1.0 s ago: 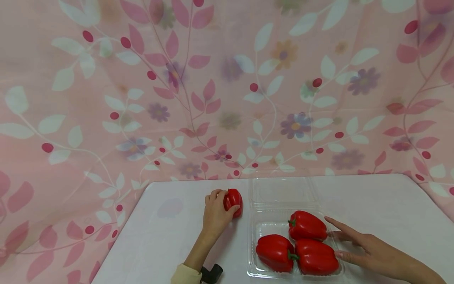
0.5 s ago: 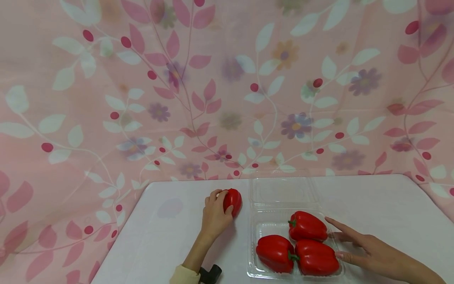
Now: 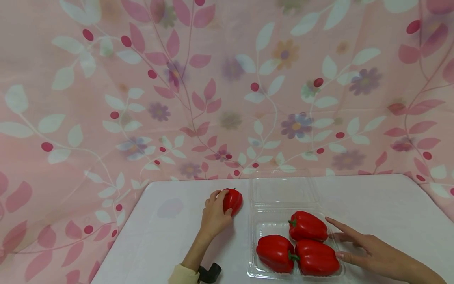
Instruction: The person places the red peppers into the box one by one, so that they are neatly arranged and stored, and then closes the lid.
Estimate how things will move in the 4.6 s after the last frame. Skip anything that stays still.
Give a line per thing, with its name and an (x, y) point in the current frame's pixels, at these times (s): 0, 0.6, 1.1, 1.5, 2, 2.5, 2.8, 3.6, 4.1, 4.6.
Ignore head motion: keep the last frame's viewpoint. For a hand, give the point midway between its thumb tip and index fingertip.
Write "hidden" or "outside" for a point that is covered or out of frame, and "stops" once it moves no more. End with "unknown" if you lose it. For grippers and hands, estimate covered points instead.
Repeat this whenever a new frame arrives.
red bell pepper: (232, 202) (232, 202) (230, 203) (230, 204) (229, 204) (230, 201) (235, 202) (249, 207) (257, 211) (263, 214)
left hand: (229, 203) (229, 202) (229, 202) (228, 202) (228, 202) (229, 200) (233, 201) (247, 206) (255, 211) (262, 216)

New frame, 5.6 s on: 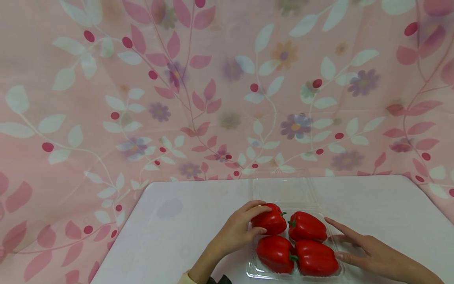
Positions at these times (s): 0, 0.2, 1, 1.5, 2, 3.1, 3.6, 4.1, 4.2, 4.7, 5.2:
left hand: (268, 222) (268, 222) (269, 223) (267, 223) (266, 225) (275, 230) (274, 228) (263, 220) (260, 217) (249, 203) (248, 199)
right hand: (331, 239) (331, 239) (331, 237) (330, 237) (331, 238) (331, 239) (330, 239) (329, 238) (328, 234) (326, 212) (322, 198)

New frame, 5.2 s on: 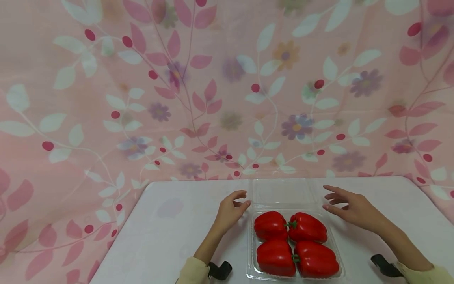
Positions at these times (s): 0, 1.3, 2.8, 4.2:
clear plastic box's hinged lid: (282, 192) (283, 191) (287, 189) (296, 241)
left hand: (248, 198) (248, 198) (248, 203) (246, 226)
right hand: (323, 199) (318, 196) (326, 207) (337, 228)

